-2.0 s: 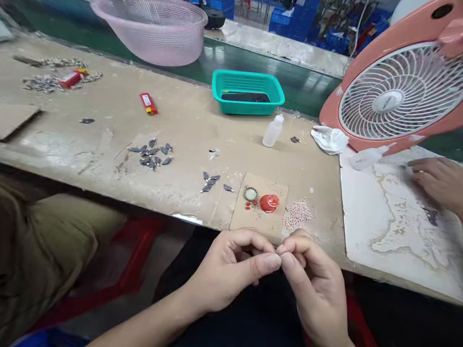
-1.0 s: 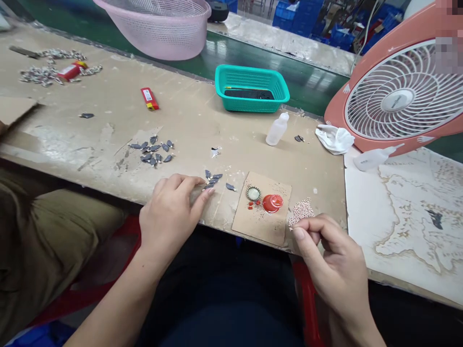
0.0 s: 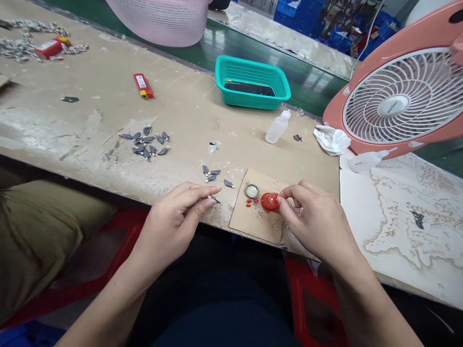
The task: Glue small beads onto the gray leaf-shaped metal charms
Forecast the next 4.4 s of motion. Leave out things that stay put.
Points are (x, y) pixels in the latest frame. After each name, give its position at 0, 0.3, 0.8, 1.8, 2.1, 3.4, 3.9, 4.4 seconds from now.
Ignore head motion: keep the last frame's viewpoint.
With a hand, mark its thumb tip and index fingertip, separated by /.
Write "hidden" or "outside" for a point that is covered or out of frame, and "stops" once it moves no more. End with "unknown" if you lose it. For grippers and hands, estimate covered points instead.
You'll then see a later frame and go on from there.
gray leaf-shaped charm: (214, 199) (237, 216) (276, 240) (278, 249) (280, 249) (273, 251) (204, 179) (192, 169)
tiny pale bead: (276, 199) (291, 207) (293, 237) (280, 246) (281, 247) hidden hidden hidden
left hand: (209, 200)/(220, 190) (231, 215)/(235, 212) (269, 242)/(278, 237) (274, 251)/(287, 249) (276, 253)/(289, 251) (268, 249)/(282, 252) (207, 186)/(212, 170) (190, 170)/(191, 153)
right hand: (282, 199)/(282, 205) (295, 204)/(293, 214) (297, 235)/(294, 246) (285, 247)/(283, 253) (287, 251)/(285, 258) (279, 250)/(273, 252) (323, 217)/(318, 215) (314, 215)/(309, 213)

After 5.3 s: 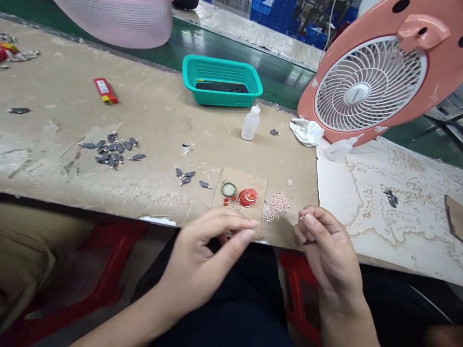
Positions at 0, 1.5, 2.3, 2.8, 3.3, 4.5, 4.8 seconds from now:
gray leaf-shaped charm: (185, 180) (182, 188) (217, 226) (243, 246) (240, 247) (248, 247) (251, 249)
tiny pale bead: (300, 216) (252, 197) (260, 218) (248, 244) (244, 245) (253, 247) hidden
left hand: (249, 232)/(260, 227) (177, 190)/(182, 193) (213, 225)/(215, 225) (240, 245)/(242, 248) (238, 244)/(240, 251) (242, 245)/(245, 252) (246, 246)/(248, 255)
right hand: (305, 214)/(297, 216) (256, 196)/(259, 200) (262, 216)/(262, 222) (254, 246)/(249, 247) (253, 247)/(248, 249) (259, 249)/(254, 246) (261, 252)/(254, 252)

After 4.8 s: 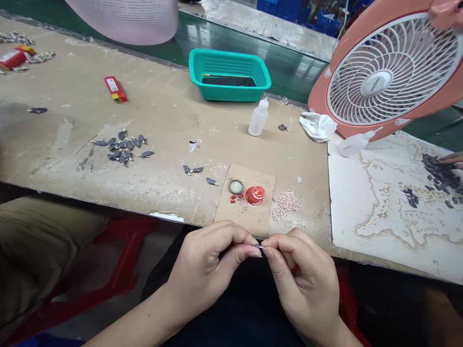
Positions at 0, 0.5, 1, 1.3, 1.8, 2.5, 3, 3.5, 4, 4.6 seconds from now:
gray leaf-shaped charm: (259, 248) (201, 179) hidden hidden hidden hidden hidden hidden hidden hidden
gray leaf-shaped charm: (211, 181) (211, 181) (211, 181) (211, 181) (211, 181) (211, 181) (211, 181) (214, 182) (194, 208) (210, 229)
tiny pale bead: hidden hidden hidden hidden (307, 211) (265, 260) (264, 242) (270, 227) (273, 225) (273, 233)
left hand: (254, 244)/(256, 254) (192, 186)/(193, 180) unknown
right hand: (269, 250)/(263, 250) (303, 211)/(299, 203) (305, 204)/(300, 202) (304, 206)/(303, 206) (311, 213)/(306, 216) (271, 266)/(266, 265) (271, 245)/(268, 250) (276, 228)/(274, 234) (278, 227)/(276, 231) (279, 236)/(278, 238)

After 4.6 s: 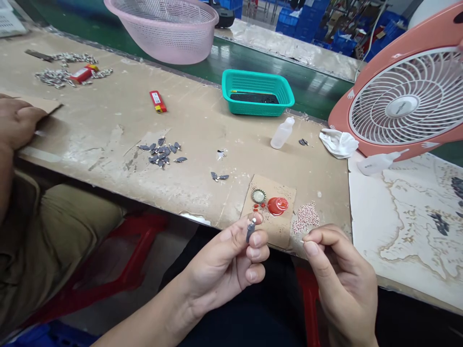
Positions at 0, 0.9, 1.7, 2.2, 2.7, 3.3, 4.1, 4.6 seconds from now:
gray leaf-shaped charm: (250, 230) (267, 238) (270, 244) (245, 234) (242, 235) (263, 242) (284, 253) (283, 254)
tiny pale bead: (302, 242) (295, 250) (298, 213) (285, 204) (282, 205) (295, 228) (289, 254) (287, 255)
left hand: (253, 225)/(258, 219) (265, 231)/(282, 222) (272, 247)/(274, 231) (248, 237)/(248, 224) (244, 240)/(244, 230) (264, 248)/(264, 237) (280, 260)/(290, 249) (278, 260)/(289, 253)
right hand: (308, 245)/(306, 247) (300, 253)/(299, 257) (304, 216)/(302, 221) (292, 202)/(291, 208) (289, 202)/(290, 208) (299, 225)/(297, 233) (295, 254)/(294, 261) (293, 255)/(291, 263)

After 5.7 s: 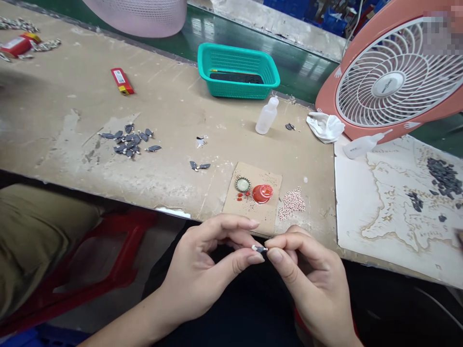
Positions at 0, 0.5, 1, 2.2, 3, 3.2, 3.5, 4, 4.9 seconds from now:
tiny pale bead: hidden hidden hidden hidden hidden hidden (297, 233) (262, 256) (272, 221)
left hand: (259, 252)/(263, 229) (253, 256)/(259, 233) (253, 254)/(262, 212) (142, 141)/(128, 123) (199, 183)/(200, 176) (206, 189)/(208, 183) (249, 229)/(258, 228) (266, 244)/(256, 264) (197, 173)/(204, 173)
right hand: (270, 251)/(265, 253) (267, 255)/(264, 268) (270, 257)/(265, 258) (306, 209)/(303, 202) (312, 223)/(308, 223) (307, 226)/(302, 226) (304, 236)/(299, 241) (272, 262)/(264, 253) (277, 221)/(274, 229)

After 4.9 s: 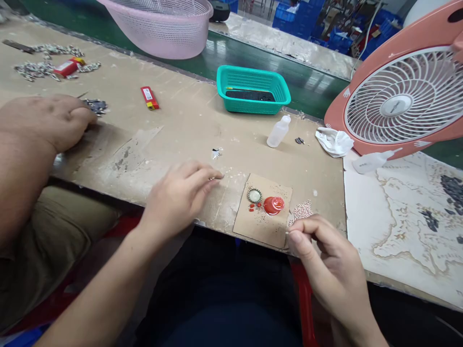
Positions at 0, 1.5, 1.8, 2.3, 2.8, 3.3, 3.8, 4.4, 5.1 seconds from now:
gray leaf-shaped charm: hidden (260, 246) (270, 249) (263, 250) (273, 257) (275, 258) (273, 260) (276, 262) (197, 162)
tiny pale bead: (287, 232) (295, 240) (284, 241) (289, 239) (278, 257) (278, 258) hidden hidden hidden
left hand: (217, 183)/(221, 183) (265, 251)/(263, 245) (270, 256)/(269, 250) (266, 254)/(265, 248) (277, 262)/(276, 253) (277, 263)/(278, 255) (276, 264)/(279, 266) (279, 268)/(283, 270) (197, 166)/(193, 158)
right hand: (293, 233)/(289, 241) (300, 238)/(295, 246) (290, 243)/(288, 248) (295, 240)/(291, 247) (285, 257)/(282, 261) (282, 258)/(279, 262) (279, 260)/(274, 267) (281, 262)/(276, 272) (322, 222)/(316, 220)

